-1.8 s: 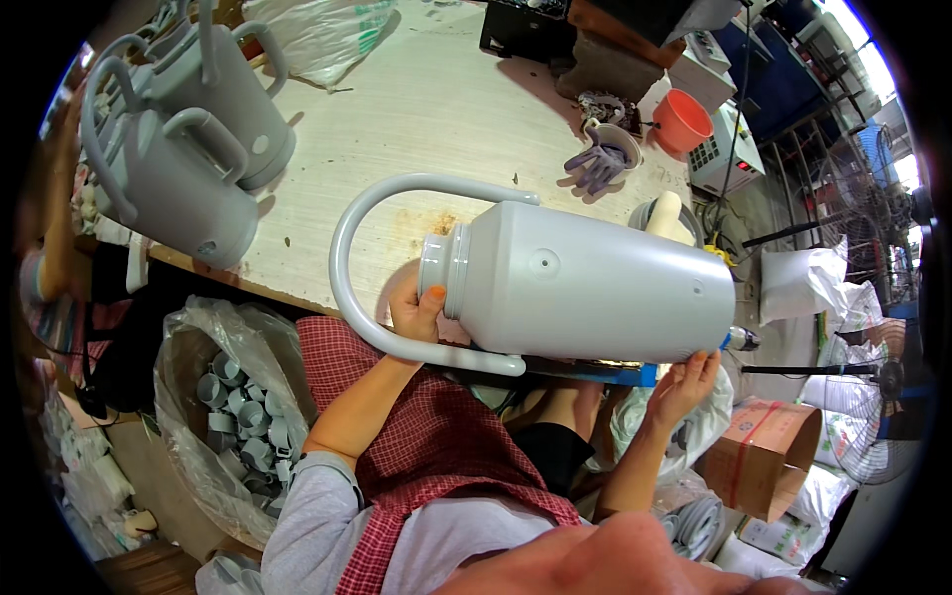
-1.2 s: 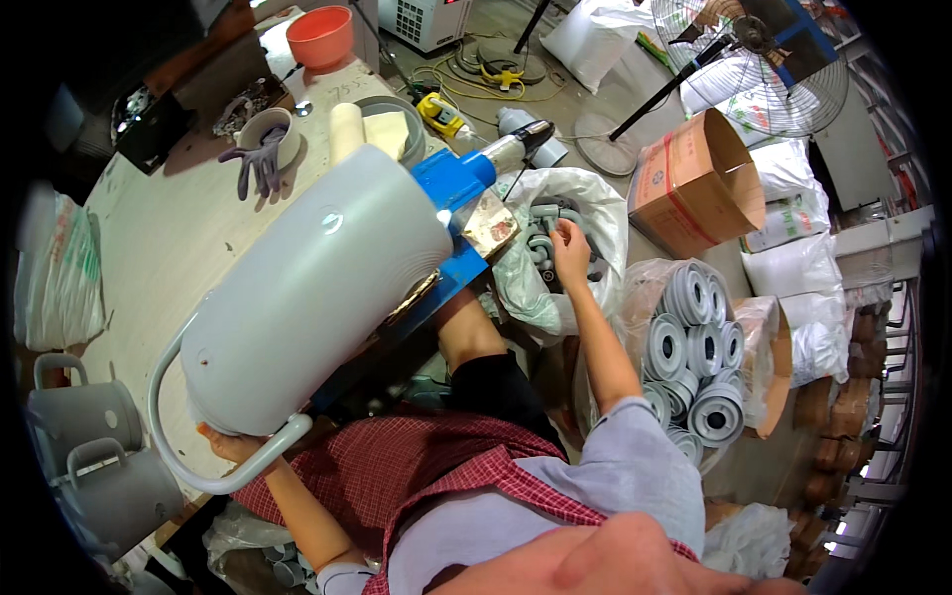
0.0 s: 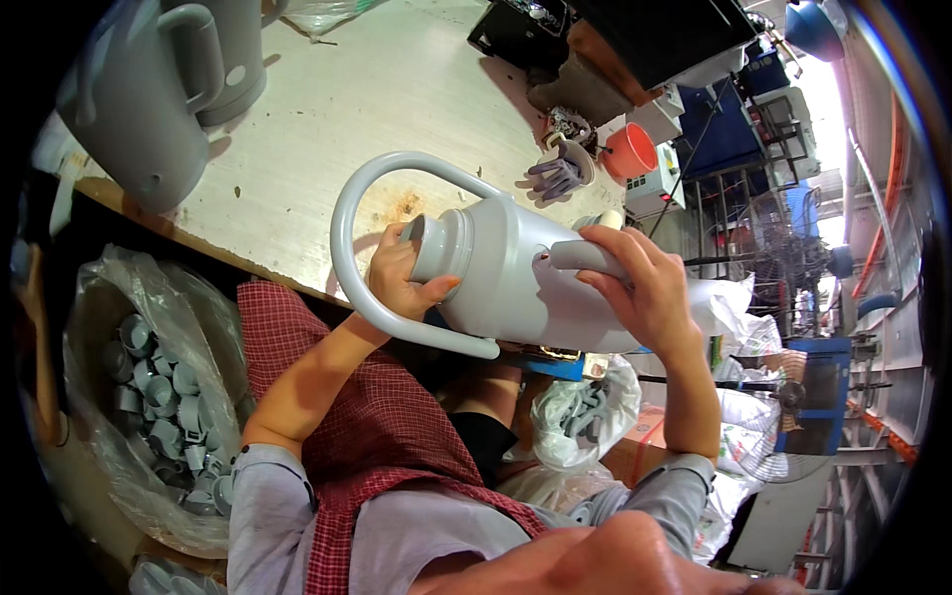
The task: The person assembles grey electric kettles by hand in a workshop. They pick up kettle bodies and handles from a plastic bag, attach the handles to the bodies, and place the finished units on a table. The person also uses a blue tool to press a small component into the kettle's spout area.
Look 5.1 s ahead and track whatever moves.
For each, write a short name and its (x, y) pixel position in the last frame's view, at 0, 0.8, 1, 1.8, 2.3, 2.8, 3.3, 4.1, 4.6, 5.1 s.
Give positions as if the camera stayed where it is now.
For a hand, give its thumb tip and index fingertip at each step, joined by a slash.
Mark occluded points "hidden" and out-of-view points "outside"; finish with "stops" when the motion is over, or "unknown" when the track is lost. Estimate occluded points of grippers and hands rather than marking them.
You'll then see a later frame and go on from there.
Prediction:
grey kettle body with loop handle: (543, 283) (531, 277) (533, 273) (531, 278) (363, 252) (333, 261) (347, 274) (311, 283) (325, 299) (310, 298)
grey curved side handle: (592, 259) (580, 256) (579, 257) (570, 248) (330, 114) (259, 124) (277, 144) (237, 171) (259, 189) (244, 188)
left hand: (463, 285)/(447, 262) (468, 282)/(443, 263) (468, 282)/(443, 265) (446, 260)/(445, 265) (154, 273)/(187, 245) (144, 317)/(172, 286) (152, 315)/(184, 282) (134, 336)/(160, 302) (139, 336)/(166, 302) (136, 345)/(161, 310)
right hand: (583, 276)/(589, 236) (575, 274)/(576, 236) (573, 273)/(573, 237) (557, 266)/(574, 233) (560, 352)/(561, 342) (546, 323)/(547, 315) (546, 321)/(551, 312) (539, 266)/(547, 253) (540, 275)/(548, 261) (494, 302)/(494, 288)

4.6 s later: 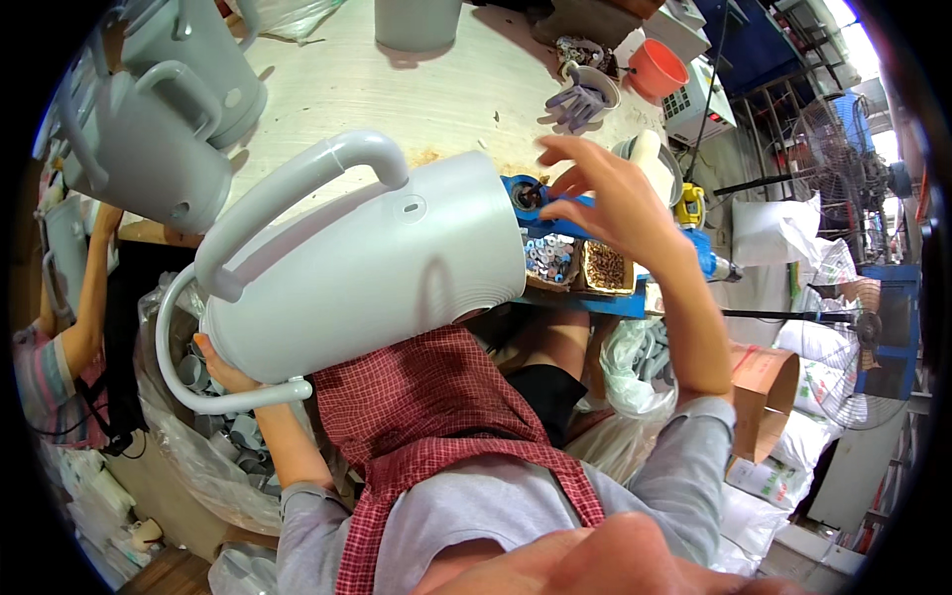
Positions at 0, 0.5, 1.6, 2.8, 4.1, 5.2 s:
grey kettle body with loop handle: (364, 271) (348, 271) (353, 265) (444, 222) (423, 232) (263, 280)
grey curved side handle: (280, 186) (264, 189) (271, 189) (426, 144) (424, 141) (152, 202)
left hand: (193, 339)/(216, 305) (191, 348)/(211, 313) (196, 344)/(219, 311) (258, 237)/(294, 237) (235, 236)/(253, 224) (211, 332)/(222, 297)
right hand: (556, 203)/(561, 186) (540, 245)/(538, 231) (586, 232)/(582, 220) (587, 260)/(596, 248) (541, 188)/(539, 145) (673, 454)/(694, 450)

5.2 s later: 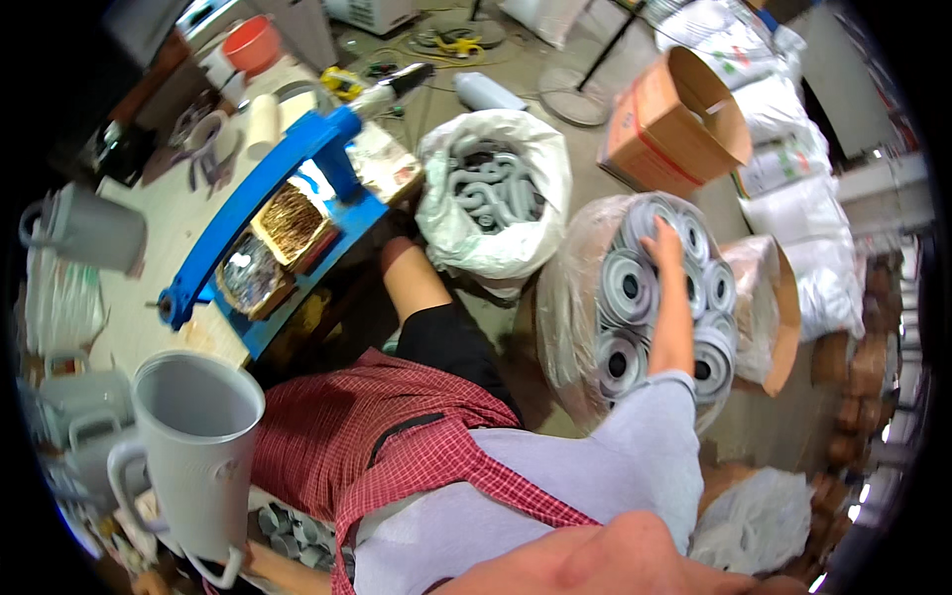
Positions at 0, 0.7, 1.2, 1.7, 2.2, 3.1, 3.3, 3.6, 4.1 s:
grey kettle body with loop handle: (201, 461) (261, 419) (250, 452) (218, 507) (96, 423) (88, 400) stops
grey kettle body with loop handle: (92, 231) (92, 231) (92, 231) (92, 231) (92, 231) (92, 231) (92, 231) (93, 227) (123, 381)
grey curved side handle: (122, 483) (168, 433) (198, 460) (227, 533) (89, 448) (80, 382) stops
round grey kettle base cap: (654, 231) (314, 307) (301, 284) (285, 408) (158, 425) (142, 405) stops
left hand: (185, 512)/(183, 491) (227, 506)/(230, 483) (227, 572)/(227, 549) outside/(181, 583) unknown
right hand: (646, 242)/(663, 218) (311, 416)/(267, 350) (278, 354)/(277, 331) (226, 398)/(228, 381) (118, 417)/(117, 402) (84, 381)/(89, 368) (97, 354)/(83, 336) (58, 231)/(56, 199) unknown

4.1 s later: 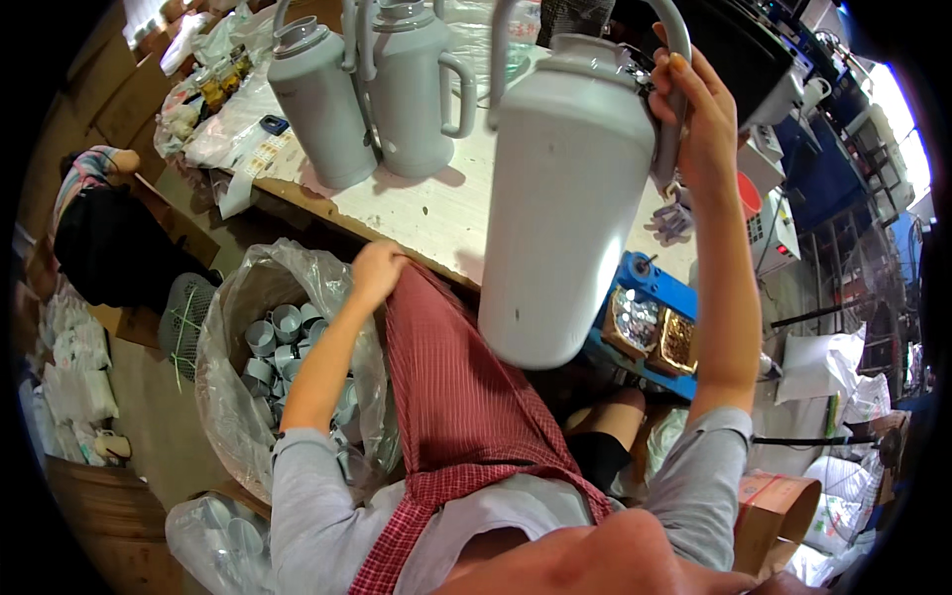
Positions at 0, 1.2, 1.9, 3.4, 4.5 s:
grey kettle body with loop handle: (565, 208) (536, 367) (517, 369) (489, 379) (483, 260)
left hand: (404, 268)/(398, 266) (530, 241)/(553, 252) (518, 277)/(524, 254) (435, 294)/(419, 303) (340, 237)/(361, 231)
right hand: (677, 59)/(655, 38) (672, 325)/(674, 311) (665, 260)/(667, 255) (635, 336)/(634, 334) (627, 323)/(631, 300)

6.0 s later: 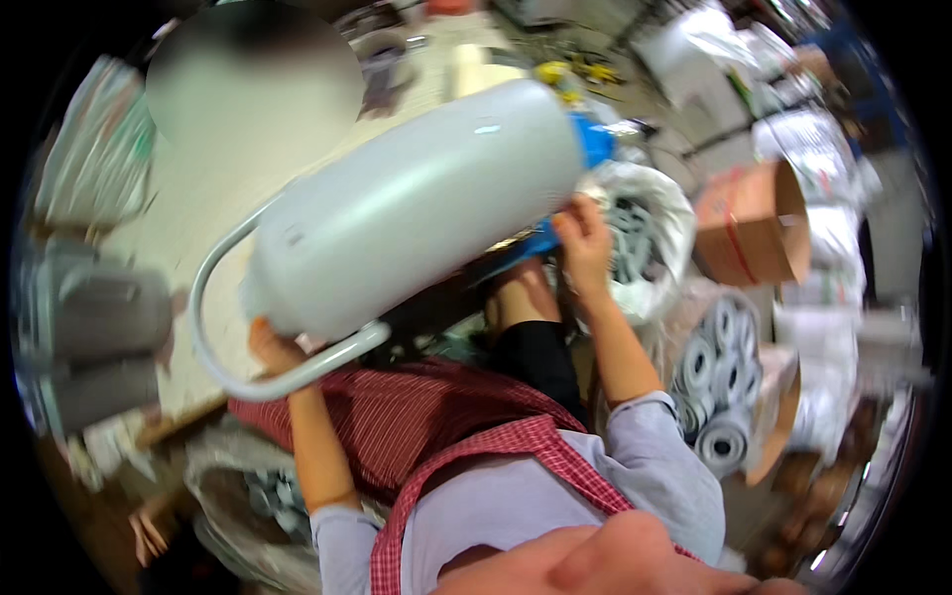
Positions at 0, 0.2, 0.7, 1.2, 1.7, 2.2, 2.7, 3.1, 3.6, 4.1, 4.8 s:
grey kettle body with loop handle: (416, 208) (402, 212) (376, 211) (401, 194) (384, 226) (344, 255) (336, 259) (337, 256) (332, 256) (337, 258) (346, 259)
grey curved side handle: hidden hidden (631, 201) (691, 235) (413, 143) (316, 176) (323, 207) (337, 190) (324, 194) (331, 194) (331, 196)
left hand: (253, 316)/(265, 293) (231, 316)/(245, 286) (218, 317)/(234, 290) (246, 301)/(262, 274) (286, 286)/(304, 278) (290, 288)/(306, 282) (298, 285)/(306, 282) stops
right hand: (555, 220)/(560, 203) (616, 234)/(621, 221) (618, 196)/(620, 196) (673, 241)/(678, 219) (523, 191)/(480, 188) (331, 188)/(285, 159) (339, 221)/(299, 198) (361, 203)/(307, 181) (343, 208)/(297, 185) (355, 205)/(300, 187) (341, 215)/(306, 188)

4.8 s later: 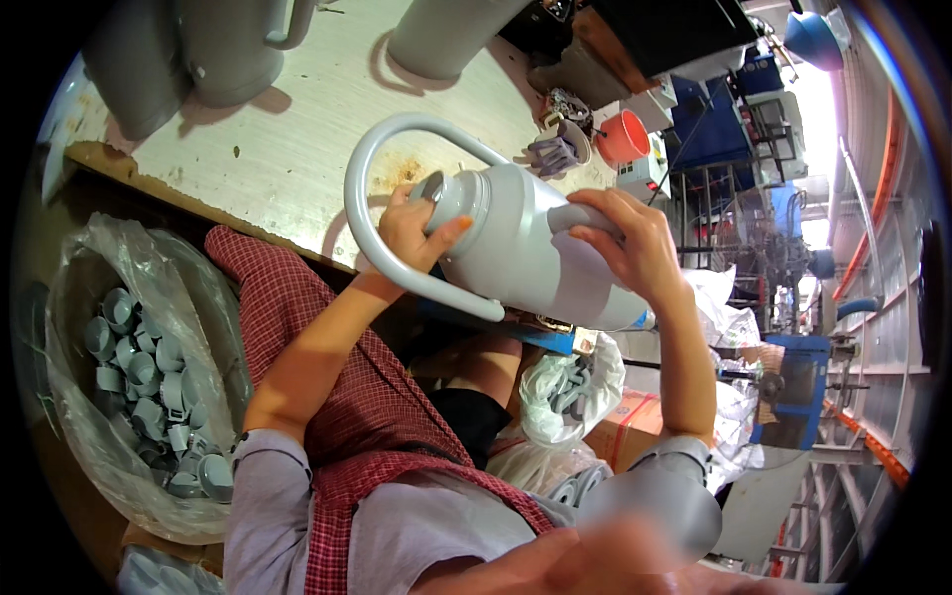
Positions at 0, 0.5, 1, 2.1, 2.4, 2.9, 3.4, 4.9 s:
grey kettle body with loop handle: (533, 250) (508, 241) (302, 225) (335, 274) (327, 273) (314, 257) (308, 256) (384, 240)
grey curved side handle: (588, 220) (576, 172) (207, 77) (268, 168) (255, 170) (216, 133) (199, 124) (312, 124)
small brass screw: hidden hidden hidden hidden (519, 222) (502, 204) (505, 200) hidden
left hand: (468, 223)/(443, 222) (321, 141)/(346, 162) (109, 300)/(134, 261) (136, 318)/(165, 286) (131, 321)/(160, 282) (120, 322)/(147, 277) (112, 342)/(133, 293) (147, 270)/(178, 244)
right hand: (577, 232)/(580, 200) (570, 179)/(595, 156) (528, 292)/(530, 282) (558, 298)/(557, 286) (546, 217)/(546, 213) (534, 220)/(535, 208) (502, 294)/(497, 281) (547, 283)/(562, 255)

